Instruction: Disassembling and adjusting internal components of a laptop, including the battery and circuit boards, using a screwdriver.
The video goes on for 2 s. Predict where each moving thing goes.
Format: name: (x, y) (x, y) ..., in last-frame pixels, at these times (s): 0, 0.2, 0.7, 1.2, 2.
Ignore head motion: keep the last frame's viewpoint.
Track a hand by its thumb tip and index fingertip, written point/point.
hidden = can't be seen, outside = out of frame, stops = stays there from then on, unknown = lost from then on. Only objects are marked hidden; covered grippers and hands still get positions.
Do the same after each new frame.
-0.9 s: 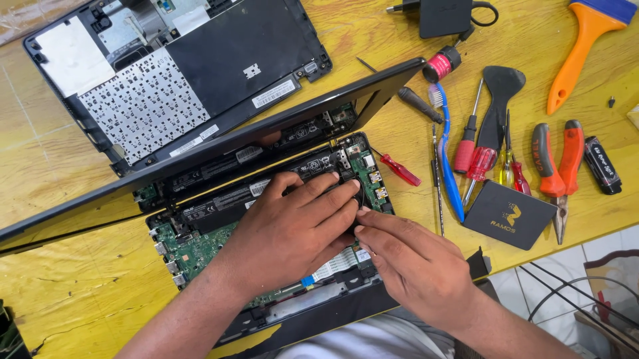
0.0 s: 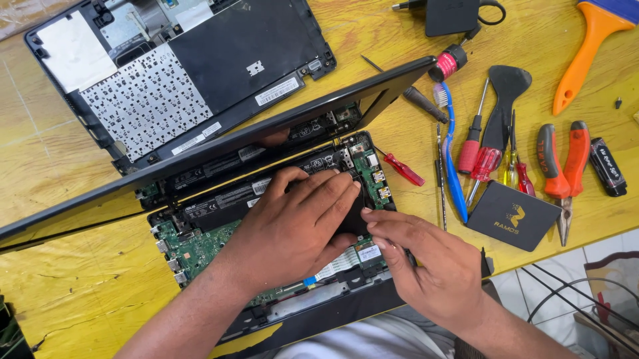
left hand: (357, 235)/(356, 186) (357, 234)/(358, 185) (359, 235)/(357, 184) (359, 235)/(359, 183) (348, 209)/(361, 182)

